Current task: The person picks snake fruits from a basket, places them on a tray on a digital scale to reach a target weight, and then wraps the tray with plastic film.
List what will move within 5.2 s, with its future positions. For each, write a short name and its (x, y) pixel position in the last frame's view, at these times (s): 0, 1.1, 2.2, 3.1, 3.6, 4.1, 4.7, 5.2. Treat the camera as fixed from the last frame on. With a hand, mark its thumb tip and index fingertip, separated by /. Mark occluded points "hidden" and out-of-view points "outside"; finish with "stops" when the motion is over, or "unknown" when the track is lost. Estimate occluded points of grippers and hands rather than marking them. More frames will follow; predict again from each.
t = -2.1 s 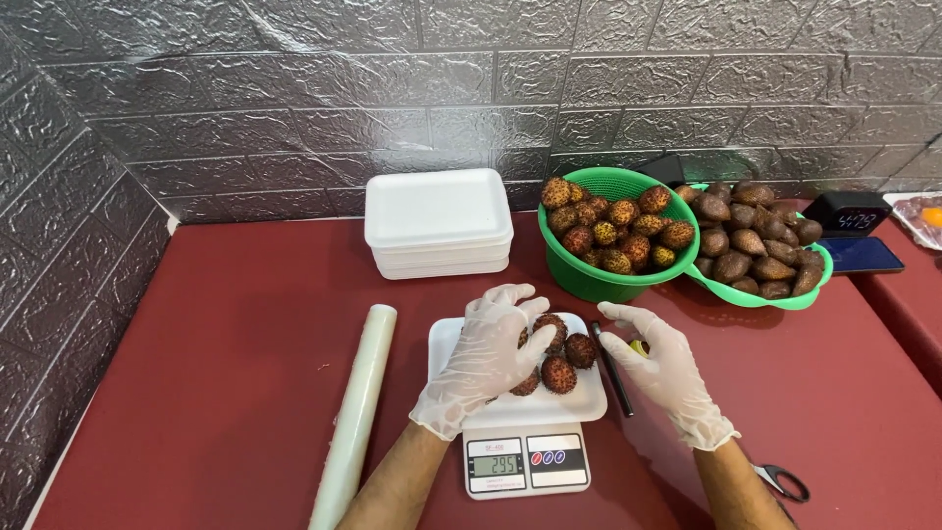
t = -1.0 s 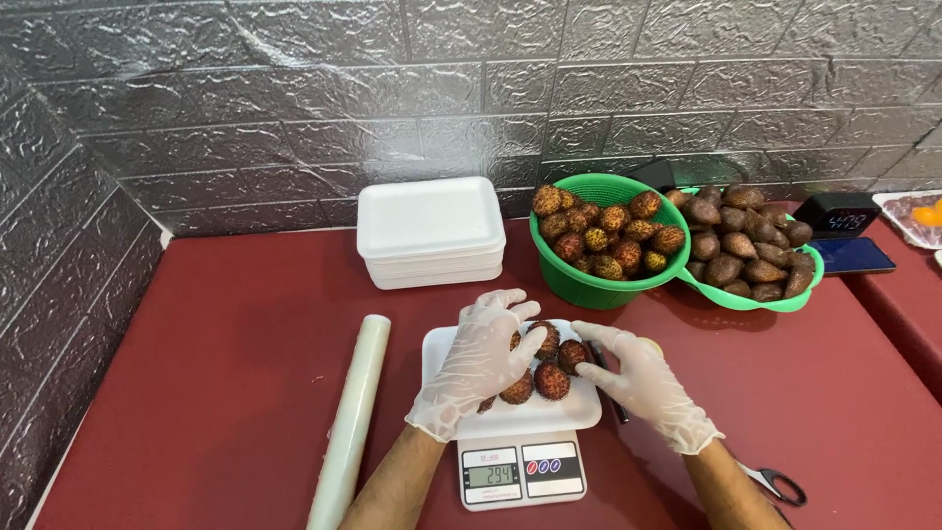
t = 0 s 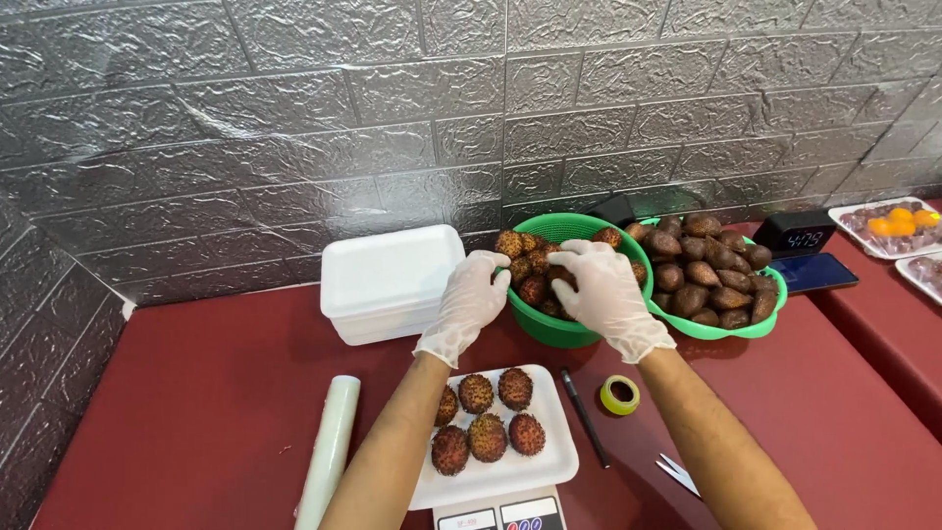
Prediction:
dark red spiky fruit: hidden (534, 290) (540, 423) (529, 433) stops
yellow-orange spiky fruit: (487, 437) (487, 437) (487, 437) (487, 437) (487, 437) (487, 437) (470, 450) (473, 446)
left hand: (505, 270)/(508, 260) (513, 297)/(527, 282) (526, 413)/(529, 397) (484, 403)/(483, 383) (436, 416)/(442, 393) (456, 477)/(435, 432) (453, 467)/(427, 431) (420, 424)/(415, 409)
right hand: (557, 285)/(551, 263) (540, 296)/(537, 272) (547, 439)/(543, 385) (569, 412)/(569, 372) (582, 409)/(580, 371) (505, 464)/(492, 420) (473, 476)/(468, 430) (534, 467)/(513, 409)

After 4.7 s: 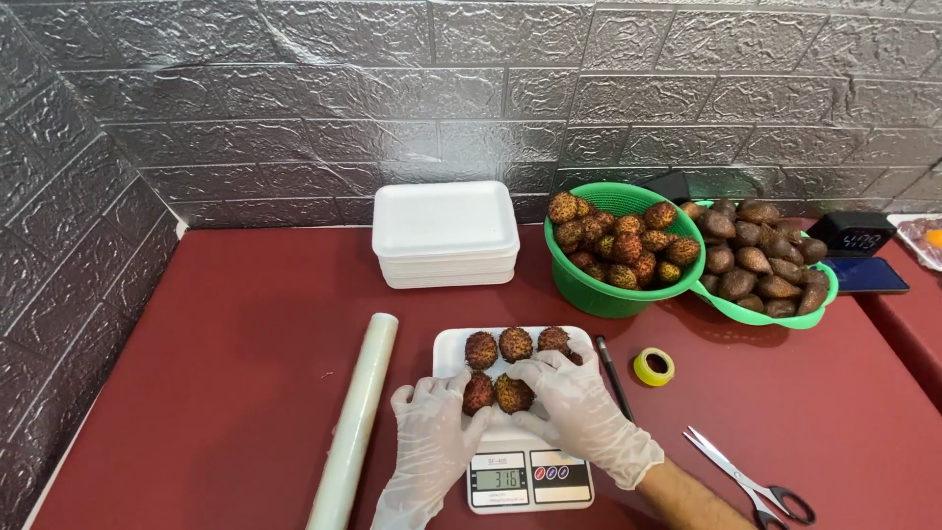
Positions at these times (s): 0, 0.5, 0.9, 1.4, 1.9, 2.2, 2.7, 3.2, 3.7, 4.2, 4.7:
left hand: (490, 409)/(467, 373) (468, 361)/(461, 349) (488, 353)/(475, 333) (486, 351)/(468, 326) (483, 350)/(466, 324) (481, 350)/(466, 325) (480, 350)/(470, 323) (484, 350)/(471, 322) (476, 350)/(464, 325) (451, 340)/(447, 322) (403, 371)/(406, 347)
right hand: (512, 417)/(513, 374) (567, 419)/(554, 362) (561, 416)/(544, 370) (533, 369)/(529, 338) (502, 359)/(500, 330) (532, 347)/(522, 314) (548, 361)/(538, 326) (573, 369)/(566, 327) (574, 393)/(571, 345) (613, 351)/(606, 329) (630, 348)/(619, 334)

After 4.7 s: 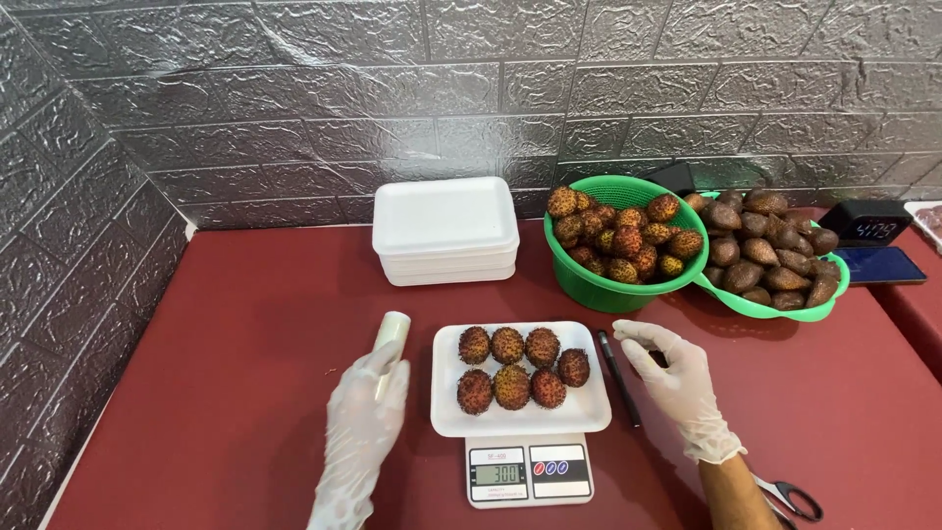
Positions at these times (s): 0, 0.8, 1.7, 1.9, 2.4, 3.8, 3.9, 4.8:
roll of plastic film: (365, 424) (360, 418) (380, 414) stops
left hand: (399, 368)/(402, 344) (379, 407)/(348, 382) (400, 395)/(363, 373) (412, 384)/(384, 370) (480, 400)/(454, 386) (510, 403)/(496, 371) (514, 403)/(498, 371) (547, 406)/(532, 377)
right hand: (628, 343)/(617, 329) (610, 351)/(601, 326) (473, 357)/(456, 327) (474, 359)/(456, 328) (474, 360)/(462, 346) (512, 350)/(501, 325) (518, 337)/(509, 310) (542, 349)/(532, 327)

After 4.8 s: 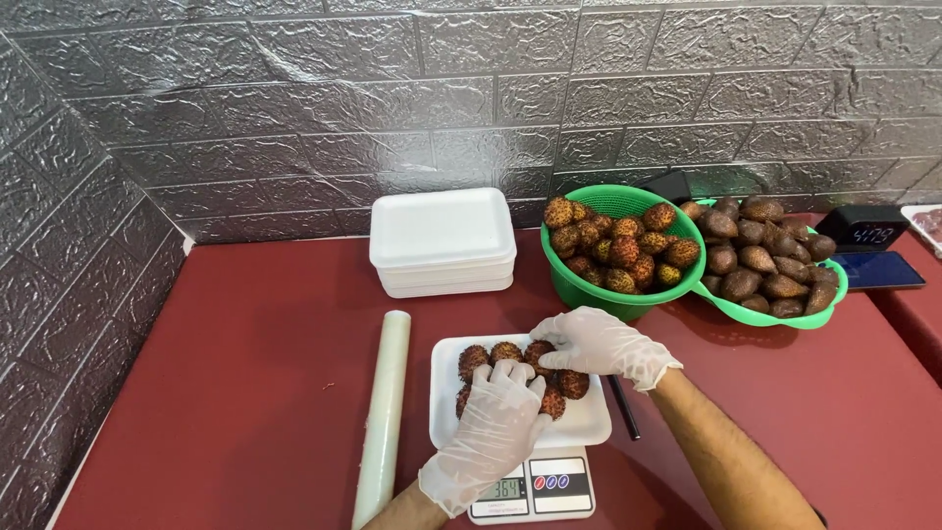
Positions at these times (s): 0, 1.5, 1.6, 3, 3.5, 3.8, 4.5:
roll of plastic film: (383, 421) (383, 421) (383, 421) (371, 405) (495, 335) (498, 327) (482, 312)
left hand: (548, 419)/(532, 389) (564, 417)/(554, 376) (542, 404)/(527, 365) (378, 375)/(381, 339) (510, 291)/(502, 269) (495, 284)/(513, 271) (481, 286)/(491, 266)
right hand: (541, 362)/(531, 339) (582, 403)/(575, 352) (587, 396)/(583, 349) (618, 351)/(609, 334) (549, 355)/(535, 324) (523, 389)/(512, 348) (510, 406)/(493, 338)

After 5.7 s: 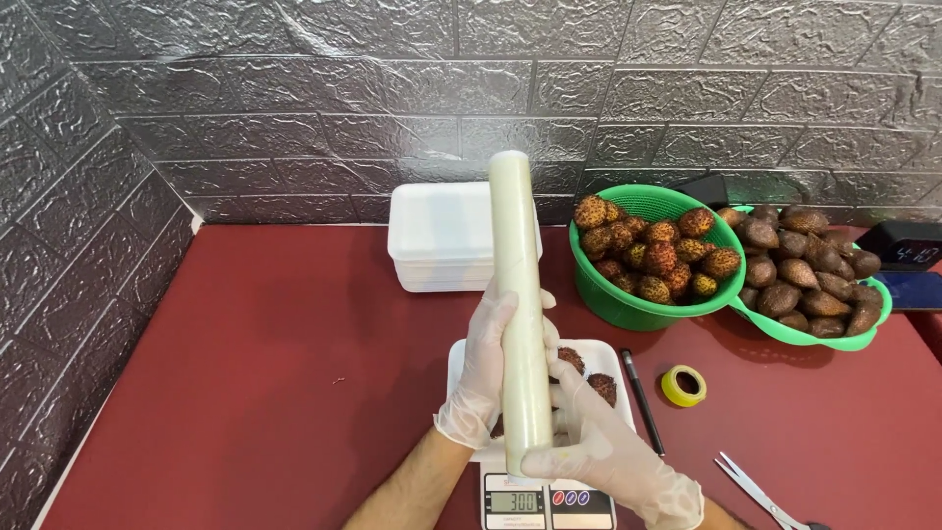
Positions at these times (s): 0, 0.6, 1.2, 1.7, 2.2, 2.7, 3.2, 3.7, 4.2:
roll of plastic film: (520, 312) (512, 314) (509, 312) (529, 321) (519, 320) (517, 320) (535, 334) stops
left hand: (517, 294)/(532, 281) (503, 291)/(534, 287) (500, 290)/(525, 279) (527, 304)/(544, 291) (512, 299)/(533, 288) (506, 297)/(546, 305) (535, 308)/(554, 299) (521, 300)/(553, 303) (528, 302)/(557, 307)
right hand: (517, 459)/(514, 362) (522, 451)/(507, 361) (537, 442)/(507, 362) (530, 439)/(534, 381) (530, 436)/(518, 360) (550, 427)/(517, 358) (531, 420)/(530, 364) (541, 414)/(533, 379) (545, 386)/(549, 389)

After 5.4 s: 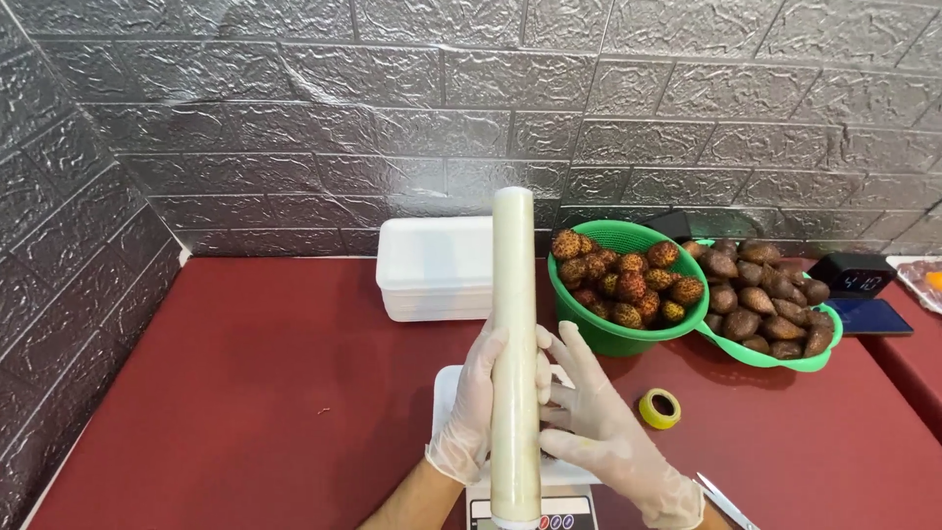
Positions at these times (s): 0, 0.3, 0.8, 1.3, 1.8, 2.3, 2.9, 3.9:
roll of plastic film: (515, 356) (527, 363) (531, 365) (546, 376) (538, 373) (551, 383) (549, 382) (566, 393)
left hand: (506, 328)/(547, 342) (521, 337)/(556, 352) (524, 343)/(562, 358) (544, 359)/(569, 343) (532, 350)/(563, 344) (547, 360)/(574, 331) (546, 357)/(572, 339) (559, 367)/(590, 346)
right hand: (543, 436)/(567, 322) (537, 429)/(564, 331) (556, 427)/(570, 316) (536, 431)/(578, 329) (557, 427)/(578, 316) (544, 421)/(575, 318) (558, 415)/(569, 309) (554, 404)/(559, 319)

